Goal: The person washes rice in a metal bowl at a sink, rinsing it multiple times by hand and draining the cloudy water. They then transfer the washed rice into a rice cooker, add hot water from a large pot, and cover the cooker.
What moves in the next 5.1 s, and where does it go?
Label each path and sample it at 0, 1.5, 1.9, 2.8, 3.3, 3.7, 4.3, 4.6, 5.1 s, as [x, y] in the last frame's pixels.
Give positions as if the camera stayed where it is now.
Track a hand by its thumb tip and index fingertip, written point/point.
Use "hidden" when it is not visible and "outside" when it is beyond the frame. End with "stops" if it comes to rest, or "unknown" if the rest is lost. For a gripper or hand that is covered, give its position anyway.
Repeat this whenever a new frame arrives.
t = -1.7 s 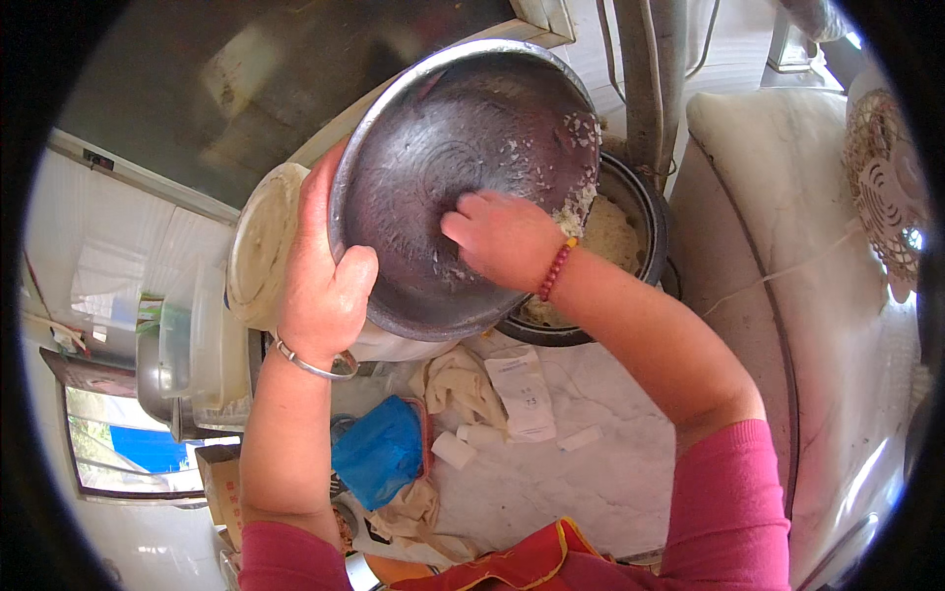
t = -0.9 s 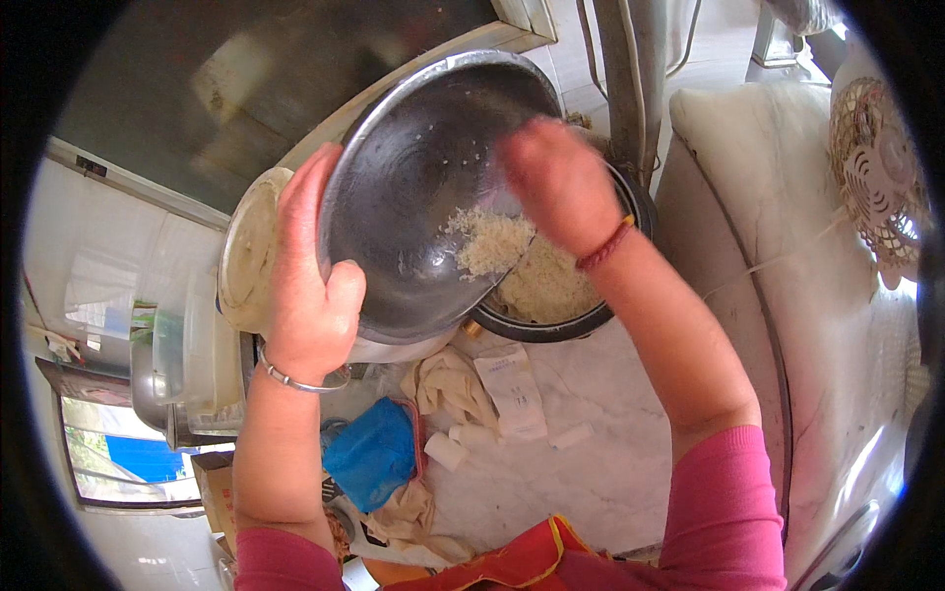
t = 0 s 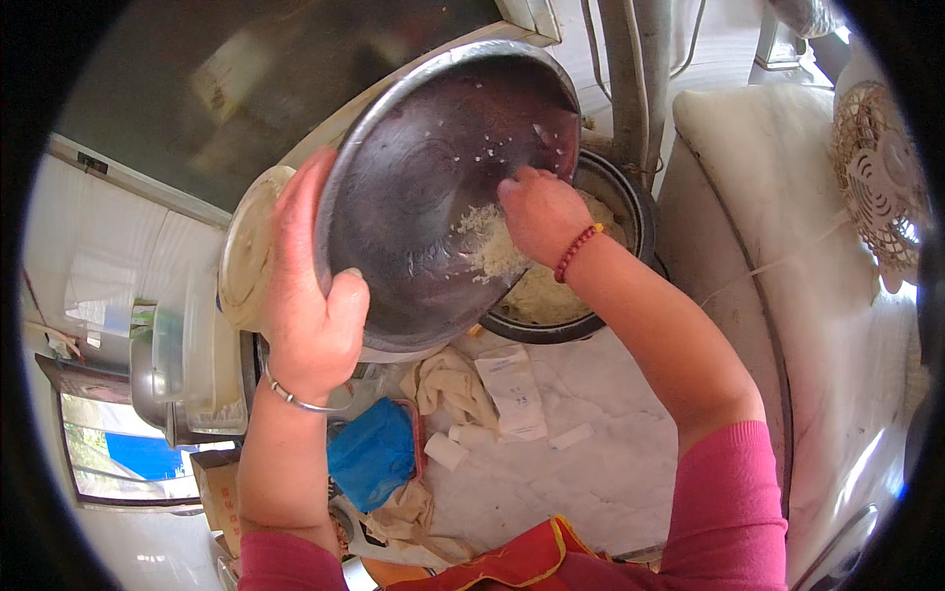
large metal bowl: [443, 195] [451, 183] [424, 180] [422, 184] [372, 178] [320, 211] [313, 253] [299, 259] [291, 257]
left hand: [335, 279]/[324, 165] [347, 263]/[340, 151] [318, 263]/[305, 151] [306, 278]/[287, 159] [277, 267]/[233, 179] [219, 310]/[171, 258] [216, 348]/[176, 304] [219, 355]/[175, 305] [239, 350]/[196, 295]
right hand: [511, 195]/[515, 191] [467, 259]/[466, 252] [517, 235]/[516, 228] [514, 191]/[516, 185] [532, 192]/[538, 188] [549, 279]/[550, 275] [559, 269]/[559, 273] [565, 264]/[574, 263] [547, 174]/[551, 179]

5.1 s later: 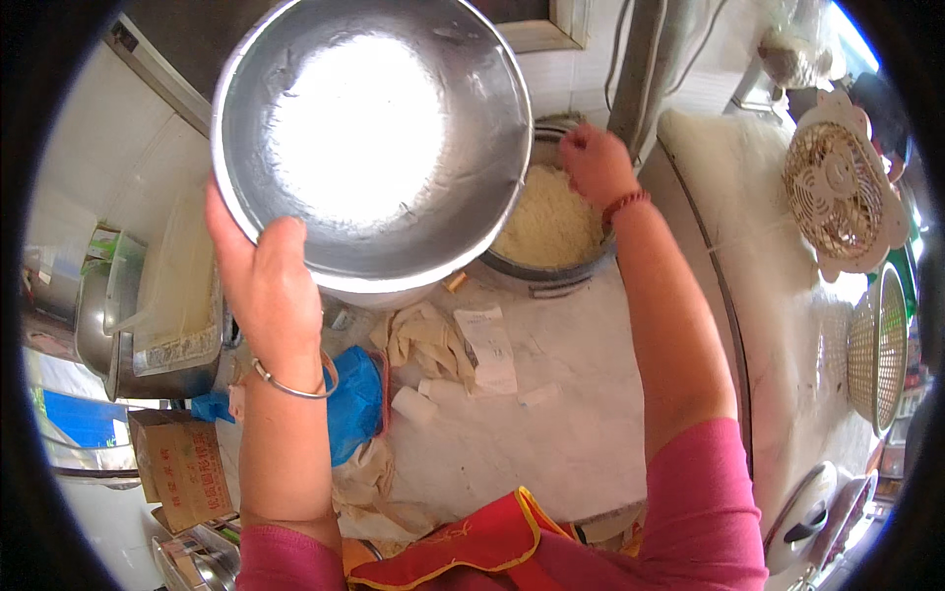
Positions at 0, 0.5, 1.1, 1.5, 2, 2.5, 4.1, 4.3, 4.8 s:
large metal bowl: [371, 140] [388, 219] [393, 458] [438, 502] [427, 491] [410, 482] [394, 440] [408, 454] [496, 519]
left hand: [280, 221]/[239, 161] [231, 342]/[249, 304] [313, 506]/[331, 481] [367, 534]/[391, 519] [361, 542]/[379, 513] [359, 551]/[378, 520] [344, 507]/[357, 501] [348, 501]/[364, 487] [411, 545]/[439, 527]
right hand: [560, 148]/[560, 154] [642, 203]/[636, 200] [598, 551]/[601, 551] [581, 554]/[583, 552] [586, 420]/[579, 422] [553, 291]/[549, 290] [523, 289]/[525, 275] [691, 479]/[700, 469] [734, 574]/[756, 571]

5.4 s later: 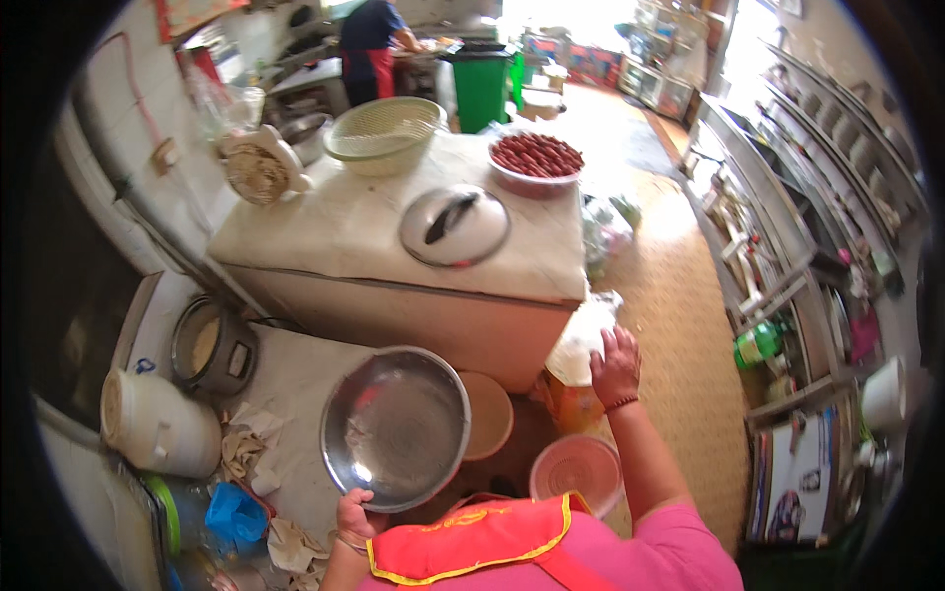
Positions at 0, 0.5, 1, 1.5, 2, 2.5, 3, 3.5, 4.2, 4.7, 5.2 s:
large metal bowl: [396, 428] [443, 413] [578, 412] [703, 422] [704, 355] [708, 266] [691, 202] [680, 152] [650, 124] [619, 90] [588, 82]
left hand: [367, 491]/[382, 475] [396, 468]/[415, 456] [539, 469]/[555, 459] [690, 467]/[682, 465] [694, 391]/[700, 397] [705, 293]/[705, 299] [698, 228]/[702, 232] [681, 165]/[681, 170] [660, 137]/[666, 140] [627, 98]/[627, 101] [600, 91]/[602, 92]
right hand: [595, 355]/[605, 335] [606, 545]/[606, 548] [678, 522]/[671, 525] [704, 555]/[704, 556] [752, 429]/[748, 428] [760, 373]/[758, 379] [746, 247]/[744, 248] [745, 225]/[744, 231] [692, 154]/[691, 157] [673, 138]/[675, 141] [626, 101]/[626, 103]

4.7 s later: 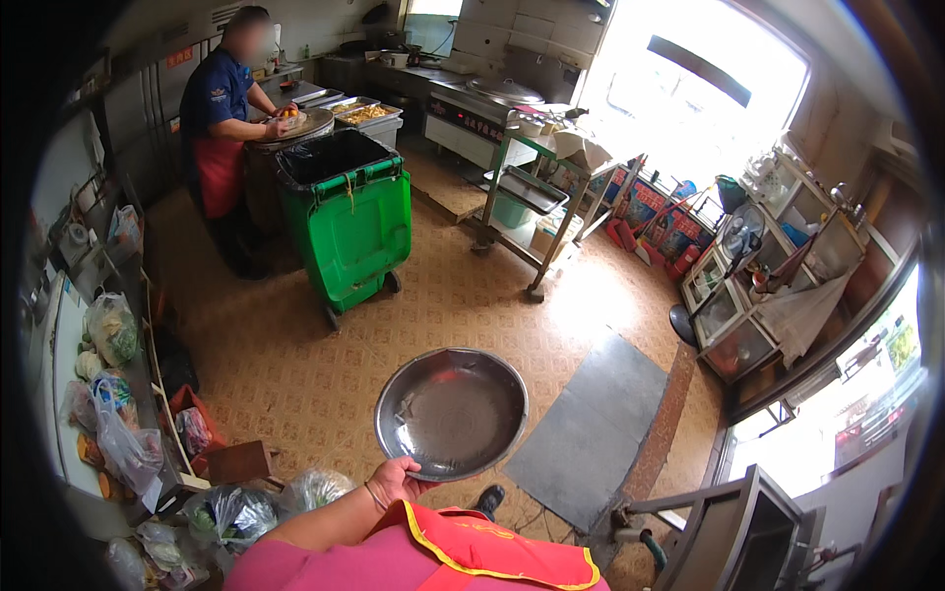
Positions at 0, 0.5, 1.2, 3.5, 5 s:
large metal bowl: [450, 414] [452, 311] [467, 184] [455, 95] [532, 99]
left hand: [417, 464]/[433, 458] [425, 375]/[437, 376] [447, 223]/[454, 227] [445, 113]/[444, 110] [516, 91]/[517, 88]
right hand: [555, 548]/[554, 553] [580, 379]/[582, 380] [543, 330]/[544, 337] [486, 134]/[487, 137] [534, 99]/[542, 104]

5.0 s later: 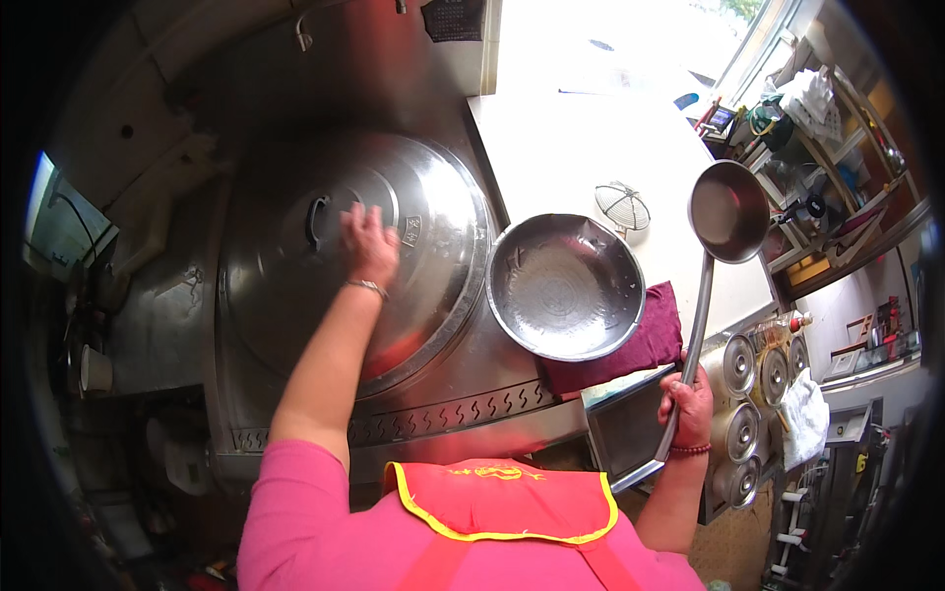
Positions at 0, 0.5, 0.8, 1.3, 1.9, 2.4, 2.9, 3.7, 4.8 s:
long-handled metal ladle: [713, 259] [547, 228] [451, 239] [373, 322] [407, 232] [371, 274] [367, 274] [562, 296] [626, 282]
large round steel pot lid: [349, 254] [322, 273] [261, 311] [241, 333] [241, 333] [242, 332] [243, 327] [340, 264] [344, 254]
left hand: [389, 230]/[374, 212] [274, 245]/[277, 235] [201, 301]/[199, 283] [181, 329]/[177, 312] [181, 327]/[177, 310] [182, 327]/[178, 310] [186, 321]/[183, 304] [311, 236]/[303, 213] [490, 360]/[483, 332]
right hand: [678, 381]/[684, 354] [576, 390]/[573, 364] [505, 383]/[503, 356] [454, 410]/[454, 409] [450, 305]/[461, 305] [408, 332]/[414, 335] [442, 377]/[437, 365] [620, 439]/[616, 418] [661, 423]/[666, 399]

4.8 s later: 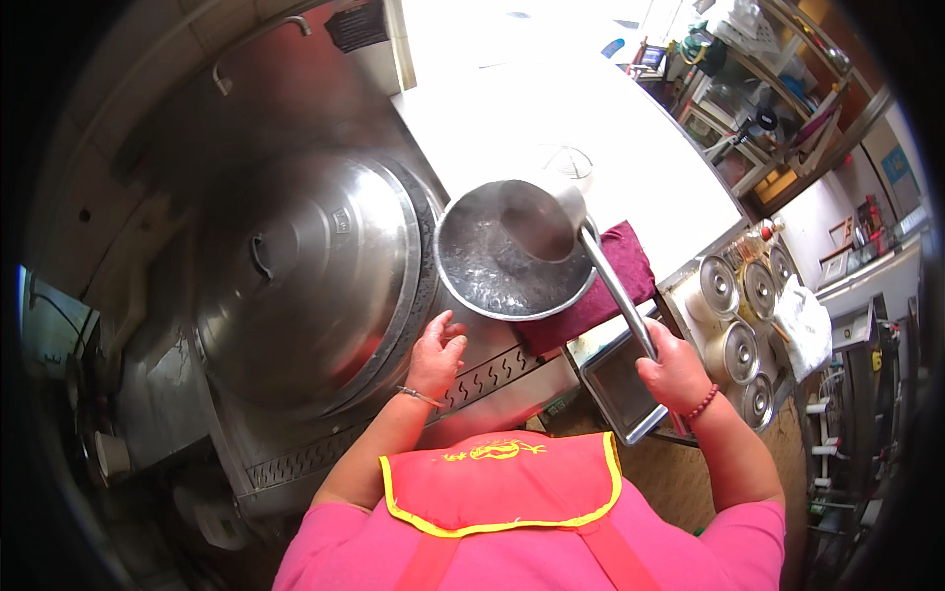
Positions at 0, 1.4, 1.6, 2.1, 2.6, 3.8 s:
large metal bowl: [514, 251] [521, 251] [524, 258] [592, 306] [694, 421] [785, 525]
long-handled metal ladle: [573, 229] [628, 172] stops
left hand: [462, 338]/[450, 313] [429, 266]/[421, 258] [424, 262]/[420, 251] [484, 256]/[487, 242] [621, 317]/[628, 306] [797, 459]/[797, 452]
right hand: [646, 360]/[645, 335] [586, 255]/[583, 265] [589, 276]/[584, 285] [646, 359]/[637, 367] [695, 480]/[682, 482] [755, 563]/[751, 562]

